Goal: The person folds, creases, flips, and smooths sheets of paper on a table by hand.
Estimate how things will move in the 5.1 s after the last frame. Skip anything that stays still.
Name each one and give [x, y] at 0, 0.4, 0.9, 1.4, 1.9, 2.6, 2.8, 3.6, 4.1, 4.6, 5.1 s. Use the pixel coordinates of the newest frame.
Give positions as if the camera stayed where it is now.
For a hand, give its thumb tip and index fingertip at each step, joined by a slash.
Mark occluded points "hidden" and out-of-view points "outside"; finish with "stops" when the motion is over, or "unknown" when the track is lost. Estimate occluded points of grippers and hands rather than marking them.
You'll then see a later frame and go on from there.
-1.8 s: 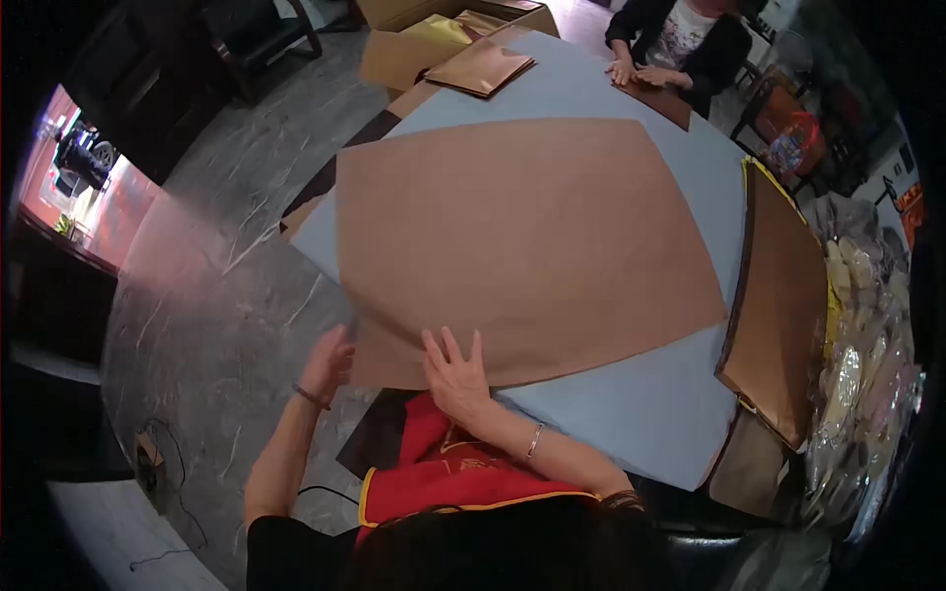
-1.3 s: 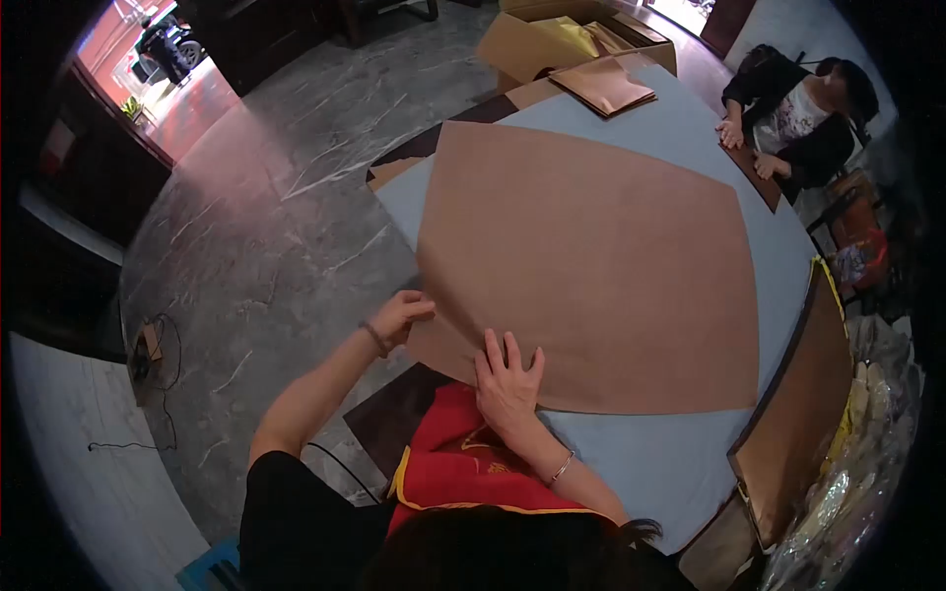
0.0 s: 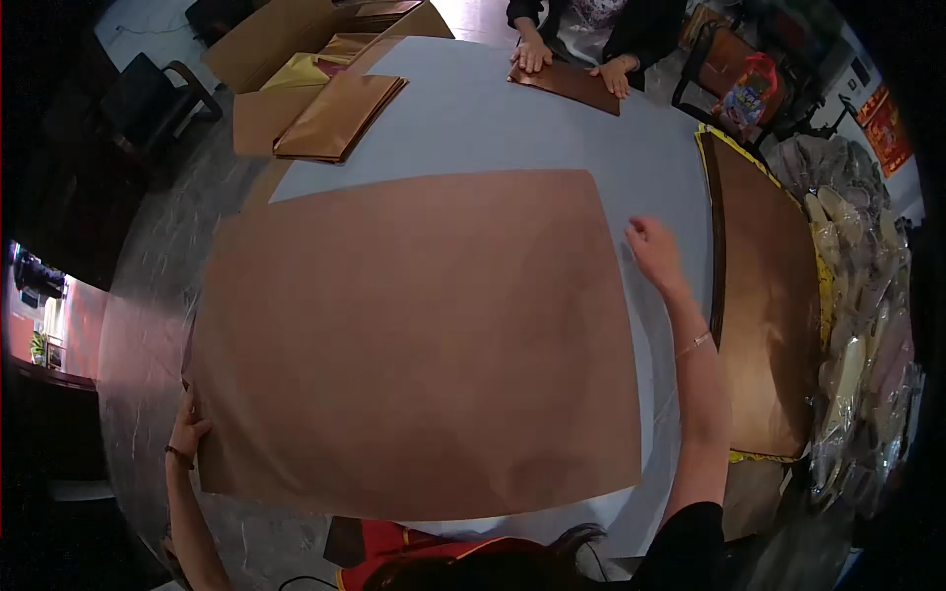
large brown and gold paper sheet: [421, 340] [426, 321] [435, 321] [434, 323] [427, 330] [422, 332] [422, 332] [414, 332] [417, 333] [421, 337] [403, 346]
left hand: [208, 418]/[196, 388] [207, 409]/[198, 386] [206, 403]/[204, 392] [204, 404]/[208, 400] [210, 413]/[209, 399] [211, 413]/[212, 399] [210, 417]/[209, 399] [209, 417]/[209, 409] [213, 412]/[211, 404] [209, 412]/[209, 403] [239, 419]/[232, 397]
right hand: [628, 233]/[632, 221] [566, 138]/[573, 164] [584, 131]/[584, 175] [593, 135]/[591, 178] [611, 152]/[604, 171] [577, 223]/[576, 213] [591, 202]/[590, 199] [584, 191]/[585, 178] [585, 193]/[579, 183] [606, 194]/[604, 186] [654, 200]/[651, 184]

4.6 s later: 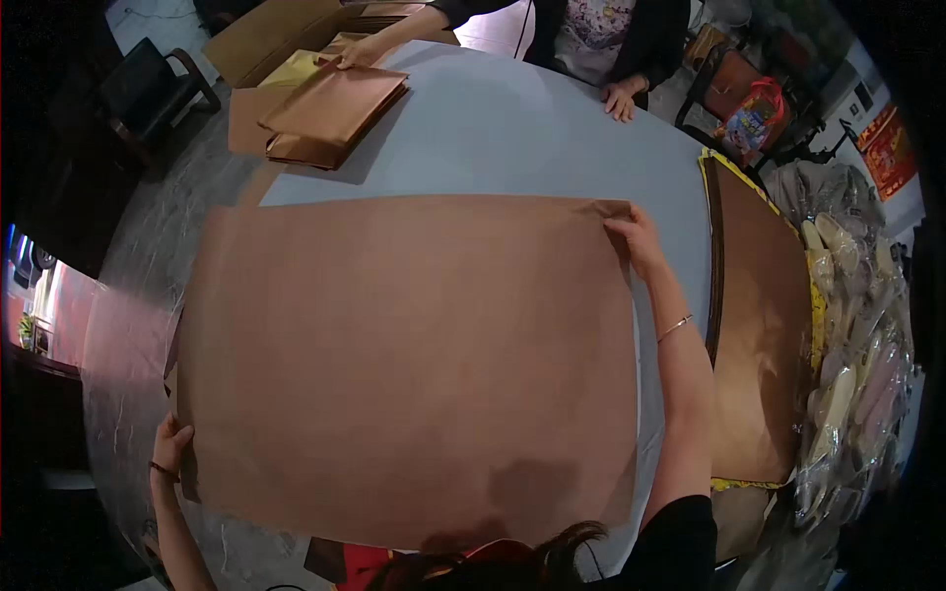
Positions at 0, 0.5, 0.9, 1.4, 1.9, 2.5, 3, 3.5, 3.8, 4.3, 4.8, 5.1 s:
large brown and gold paper sheet: [411, 363] [391, 371] [388, 377] [374, 374] [374, 371] [465, 361] [466, 364] [396, 372] [386, 376] [387, 375] [380, 378] [372, 389]
left hand: [191, 424]/[191, 414] [221, 434]/[215, 410] [219, 443]/[215, 426] [208, 441]/[210, 430] [194, 438]/[203, 438] [198, 432]/[200, 419] [203, 439]/[205, 427] [198, 420]/[210, 417] [192, 433]/[205, 429] [213, 456]/[211, 447] [227, 451]/[219, 440] [222, 454]/[220, 450]
right hand: [608, 221]/[607, 211] [656, 228]/[654, 211] [665, 233]/[664, 220] [675, 237]/[675, 222] [658, 239]/[653, 235] [690, 224]/[668, 238] [675, 243]/[672, 239] [687, 241]/[680, 236] [690, 240]/[681, 236] [691, 229]/[677, 224] [693, 240]/[674, 232] [693, 251]/[671, 242]

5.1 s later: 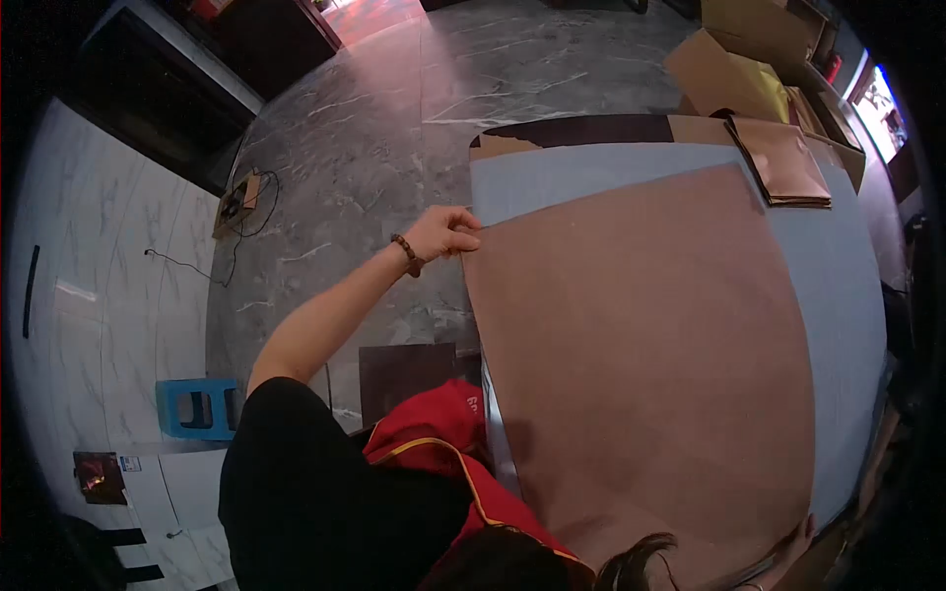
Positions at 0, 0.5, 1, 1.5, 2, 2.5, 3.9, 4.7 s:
large brown and gold paper sheet: [650, 362] [647, 359] [661, 357] [658, 365] [689, 425] [676, 468] [646, 442] [626, 366]
left hand: [479, 241]/[477, 233] [473, 233]/[472, 233] [460, 217]/[461, 218] [473, 221]/[468, 210] [473, 227]/[473, 211] [472, 233]/[471, 218] [606, 499]/[646, 488] [746, 538]/[729, 523]
right hand: [810, 532]/[811, 511] [814, 514]/[815, 498] [816, 507]/[808, 509] [812, 508]/[804, 510] [786, 551]/[782, 548] outside outside [636, 556]/[662, 533]

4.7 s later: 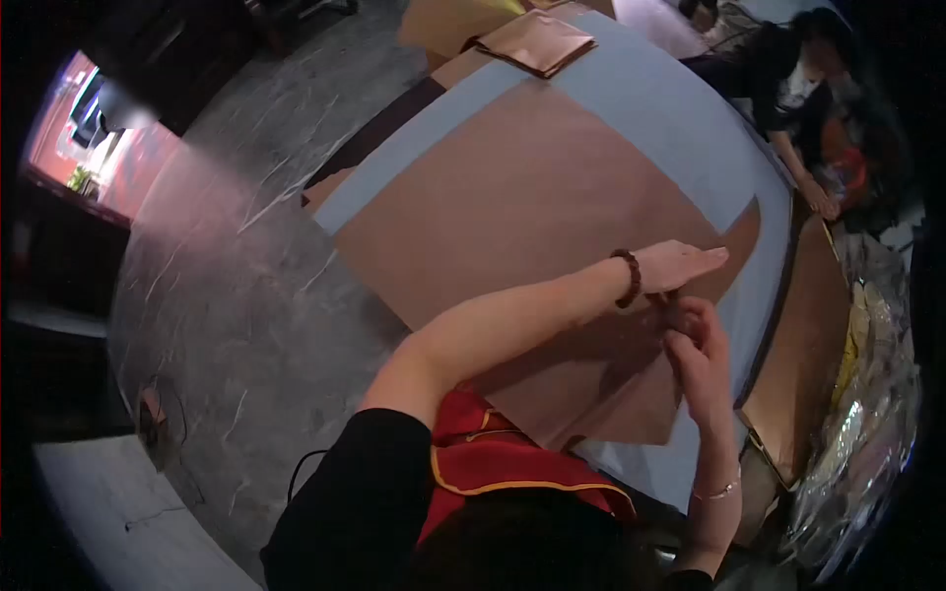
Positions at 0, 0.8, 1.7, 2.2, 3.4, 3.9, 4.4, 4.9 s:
large brown and gold paper sheet: [540, 244] [602, 270] [545, 217] [529, 214] [527, 209] [533, 220] [617, 255] [651, 273]
left hand: [725, 255]/[708, 269] [643, 211]/[650, 207] [486, 160]/[491, 136] [463, 154]/[465, 136] [445, 144]/[445, 116] [450, 153]/[453, 122] [536, 218]/[521, 172] [576, 269]/[558, 223]
right hand: [675, 335]/[672, 309] [725, 291]/[718, 286] [642, 279]/[661, 275] [607, 294]/[641, 272] [590, 283]/[604, 267] [605, 316]/[605, 304] [714, 319]/[711, 304] [742, 306]/[738, 299]

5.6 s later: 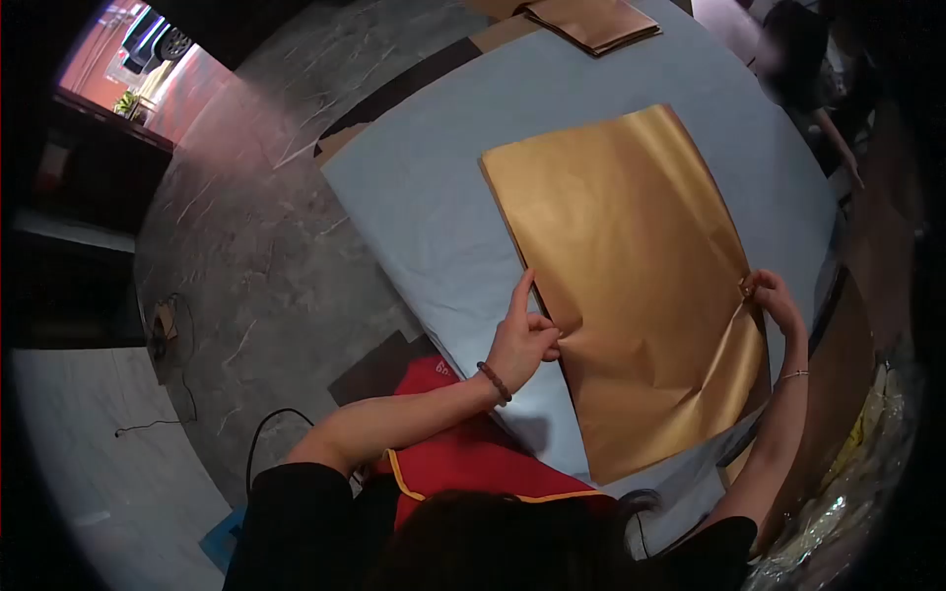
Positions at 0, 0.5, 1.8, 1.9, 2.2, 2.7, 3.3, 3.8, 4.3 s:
large brown and gold paper sheet: [636, 281] [633, 254] [678, 276] [678, 277] [680, 288] [662, 270] [665, 263] [663, 256] [653, 255]
left hand: [554, 331]/[529, 273] [585, 324]/[560, 276] [604, 330]/[609, 302] [597, 317]/[598, 284] [552, 244]/[539, 203] [517, 165]/[515, 152] [520, 183]/[535, 159] [518, 183]/[534, 140] [518, 187]/[532, 134]
right hand: [757, 296]/[751, 292] [677, 365]/[678, 348] [683, 449]/[684, 437] [689, 449]/[691, 437] [691, 452]/[692, 442] [690, 448]/[690, 438] [702, 446]/[703, 438] stops

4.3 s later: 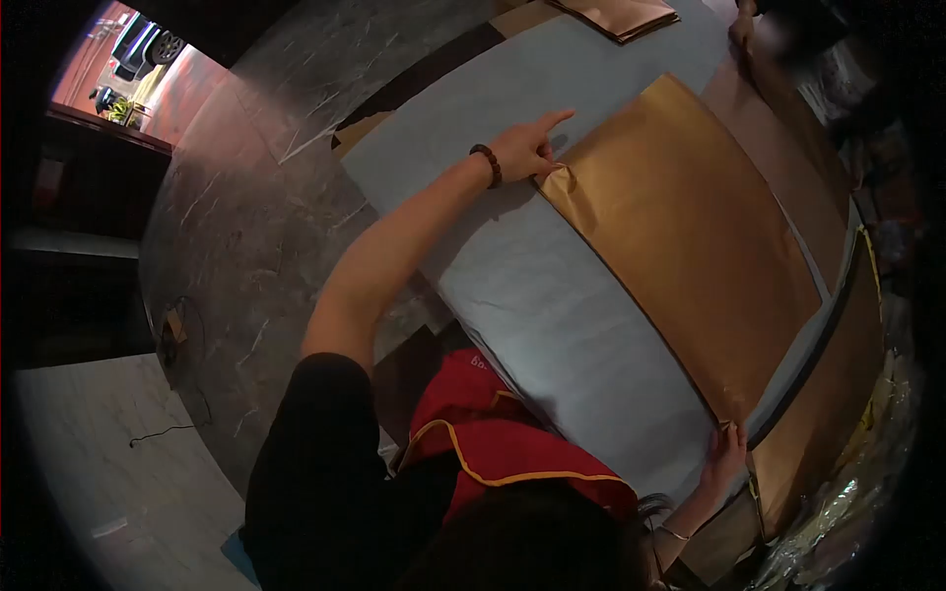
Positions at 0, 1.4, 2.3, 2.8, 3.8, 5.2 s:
large brown and gold paper sheet: [692, 236] [689, 236] [728, 269] [732, 271] [735, 282] [746, 303]
left hand: [556, 166]/[567, 112] [548, 167]/[576, 135] [577, 201]/[620, 227] [599, 264]/[629, 243] [719, 407]/[741, 400] [720, 409]/[738, 405]

